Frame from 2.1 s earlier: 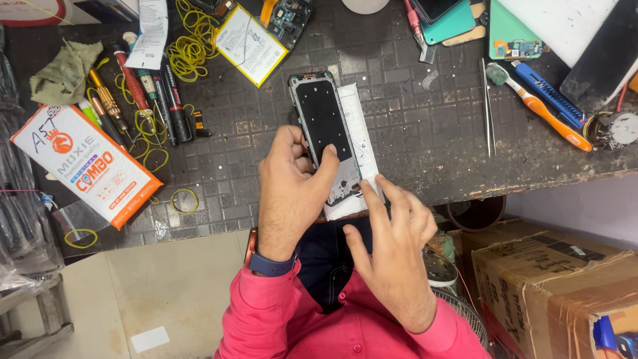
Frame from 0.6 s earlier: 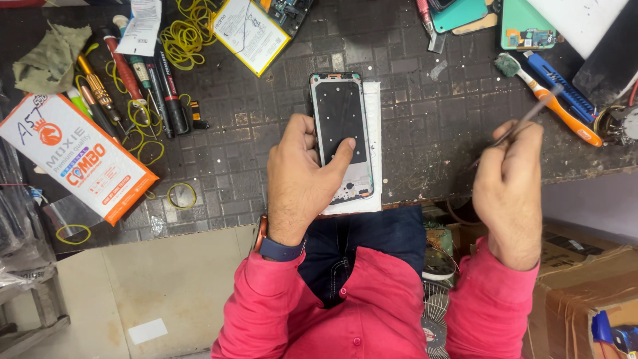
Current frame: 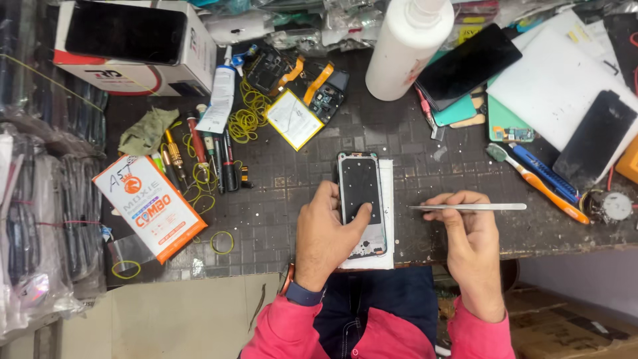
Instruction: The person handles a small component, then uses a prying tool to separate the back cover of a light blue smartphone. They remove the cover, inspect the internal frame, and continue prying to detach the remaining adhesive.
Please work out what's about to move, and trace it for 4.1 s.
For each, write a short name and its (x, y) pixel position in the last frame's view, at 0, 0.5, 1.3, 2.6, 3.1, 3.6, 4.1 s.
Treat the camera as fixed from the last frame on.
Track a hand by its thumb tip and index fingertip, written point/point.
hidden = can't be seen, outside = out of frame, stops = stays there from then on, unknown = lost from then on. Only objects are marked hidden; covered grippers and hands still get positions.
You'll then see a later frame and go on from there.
grey phone frame with black centre: (362, 204) (366, 209) (366, 205) (367, 204) (367, 204) (362, 180) (358, 181)
metal tweezers: (469, 207) (444, 209) (439, 258) (421, 281) (476, 221) (488, 178) (496, 185)
light blue Vivo smartphone: (469, 66) (469, 66) (469, 66) (469, 66) (469, 66) (469, 66) (497, 59)
left hand: (367, 204)/(347, 199) (370, 208)/(349, 204) (372, 207)/(350, 203) (373, 207)/(352, 203) (373, 205)/(353, 199) (370, 198)/(338, 173) (491, 110)/(491, 67)
right hand: (444, 205)/(449, 199) (423, 218)/(424, 208) (413, 251)/(422, 245) (401, 252)/(405, 250) (451, 232)/(458, 212) (489, 189)/(492, 180) (491, 187)/(494, 185)

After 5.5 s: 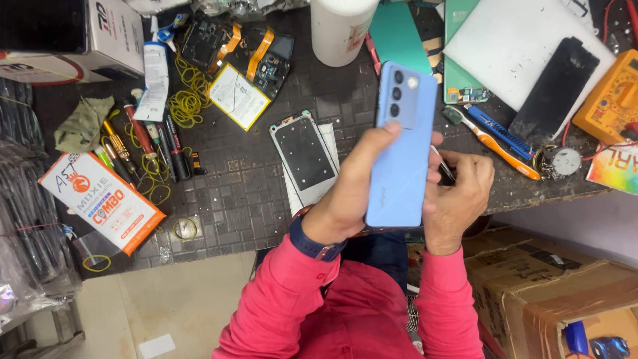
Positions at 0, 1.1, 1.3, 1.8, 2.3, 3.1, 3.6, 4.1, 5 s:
metal tweezers: (442, 164) (434, 148) (426, 148) (420, 148) (418, 148) (408, 143) (413, 153) stops
light blue Vivo smartphone: (402, 145) (365, 173) (360, 177) (349, 185) (332, 207) (326, 230) (336, 252) (341, 273) (349, 306)
thin black plastic prying sheet: (554, 93) (554, 93) (554, 93) (554, 93) (554, 93) (554, 93) (555, 86) (598, 121) (476, 324)
left hand: (388, 126)/(439, 137) (323, 154)/(390, 145) (320, 168)/(381, 150) (320, 190)/(364, 154) (305, 206)/(349, 171) (293, 211)/(343, 190) (283, 210)/(364, 209) (289, 220)/(380, 232) (335, 251)/(376, 240)
right hand: (429, 159)/(442, 160) (445, 161)/(449, 149) (439, 159)/(444, 151) (435, 159)/(439, 152) (433, 160)/(438, 150) (424, 161)/(431, 150) (511, 122)/(572, 124) (568, 135)/(614, 143) (414, 267)/(403, 230)

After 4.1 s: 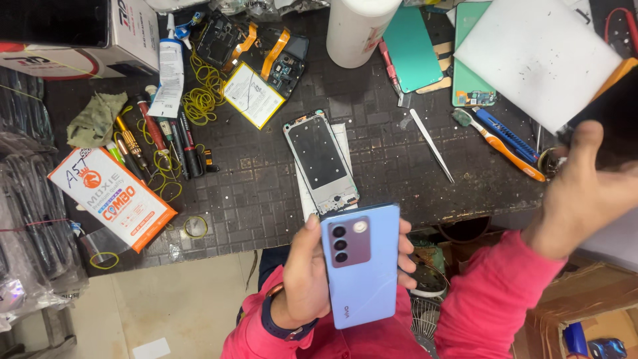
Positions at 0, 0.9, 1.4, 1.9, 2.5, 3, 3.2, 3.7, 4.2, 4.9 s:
light blue Vivo smartphone: (362, 265) (370, 299) (368, 298) (364, 296) (360, 298) (356, 299) (361, 298) (363, 294) (365, 287) (321, 218)
thin black plastic prying sheet: (610, 120) (510, 313) (504, 308) (487, 310) (459, 310) (456, 301) (475, 301) (493, 288) (506, 275) (499, 188)
left hand: (312, 212)/(400, 225) (359, 243)/(395, 234) (358, 242)/(392, 245) (357, 239)/(390, 249) (359, 239)/(388, 243) (355, 238)/(385, 232) (354, 240)/(389, 235) (350, 244)/(384, 240) (339, 241)/(379, 228) (231, 205)/(309, 150)
right hand: (581, 133)/(625, 141) (442, 257)/(428, 222) (422, 251)/(423, 217) (412, 247)/(422, 219) (394, 246)/(419, 223) (390, 243)/(413, 224) (396, 244)/(415, 223) (404, 246)/(427, 224) (428, 231)/(439, 218) (441, 242)/(436, 237)

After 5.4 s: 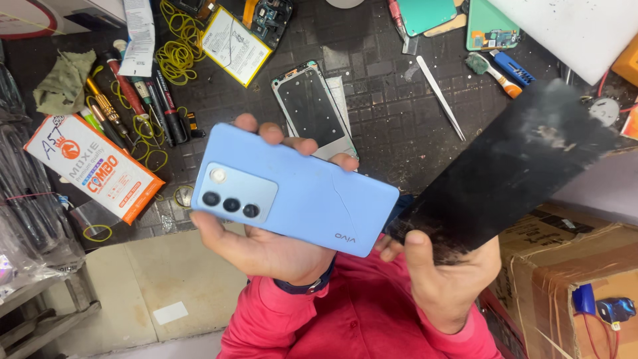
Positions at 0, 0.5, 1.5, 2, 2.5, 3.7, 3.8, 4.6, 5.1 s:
light blue Vivo smartphone: (295, 189) (293, 206) (318, 207) (314, 203) (302, 196) (304, 174) (306, 171) (300, 177) (300, 184)
thin black plastic prying sheet: (503, 172) (506, 170) (474, 135) (460, 126) (555, 116) (611, 127) (593, 159) (459, 167) (464, 188)
triangular light blue cover shard: hidden hidden (388, 221) (386, 219) (457, 190) (504, 126) stops
left hand: (190, 209)/(251, 135) (188, 256)/(241, 167) (215, 232)/(279, 157) (218, 226)/(289, 152) (206, 221)/(269, 146) (215, 197)/(261, 115) (214, 193)/(258, 109) (208, 208)/(258, 120) (211, 221)/(250, 134)
right hand: (417, 228)/(431, 205) (413, 222)/(450, 196) (436, 211)/(435, 182) (414, 209)/(418, 179) (490, 184)/(498, 161) (612, 122)/(605, 114) (565, 152)/(560, 147) (376, 219)/(380, 217) (384, 221)/(388, 203)

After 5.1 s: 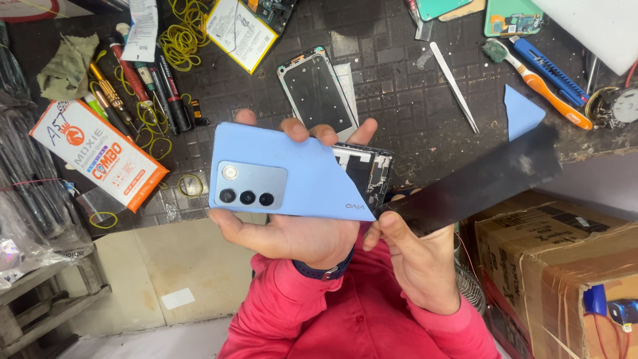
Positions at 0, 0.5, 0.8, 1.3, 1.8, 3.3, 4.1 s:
light blue Vivo smartphone: (300, 173) (296, 178) (297, 184) (304, 190) (300, 190) (303, 191) (303, 186)
thin black plastic prying sheet: (474, 182) (450, 174) (468, 193) (455, 188) (454, 192) (496, 216) (571, 168)
light blue cover shard with Vivo logo: hidden hidden hidden (347, 196) (346, 196) (347, 197) (477, 132)
left hand: (208, 209)/(248, 119) (208, 224)/(242, 130) (214, 227)/(250, 141) (223, 246)/(257, 152) (220, 245)/(253, 149) (221, 249)/(256, 147) (215, 229)/(259, 143)
right hand: (388, 213)/(393, 195) (384, 219)/(385, 200) (395, 215)/(395, 199) (395, 214)/(398, 205) (395, 218)/(400, 203) (402, 223)/(410, 207) (523, 156)/(543, 151)

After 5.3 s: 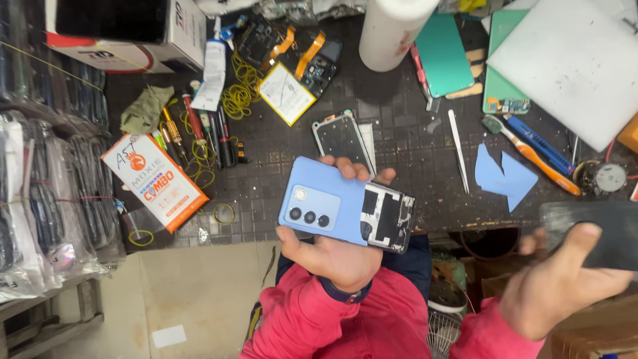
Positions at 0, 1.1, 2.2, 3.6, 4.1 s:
light blue Vivo smartphone: (346, 204) (350, 224) (348, 225) (354, 207) (399, 199)
thin black plastic prying sheet: (593, 235) (467, 215) (461, 211) (538, 236) (596, 266)
left hand: (273, 231)/(326, 161) (285, 281)/(328, 197) (288, 288)/(331, 201) (280, 215)/(331, 164) (353, 178)/(370, 166)
right hand: (581, 224)/(598, 228) (396, 252)/(397, 254) (389, 240)/(388, 248) (475, 256)/(473, 246) (544, 263)/(566, 253)

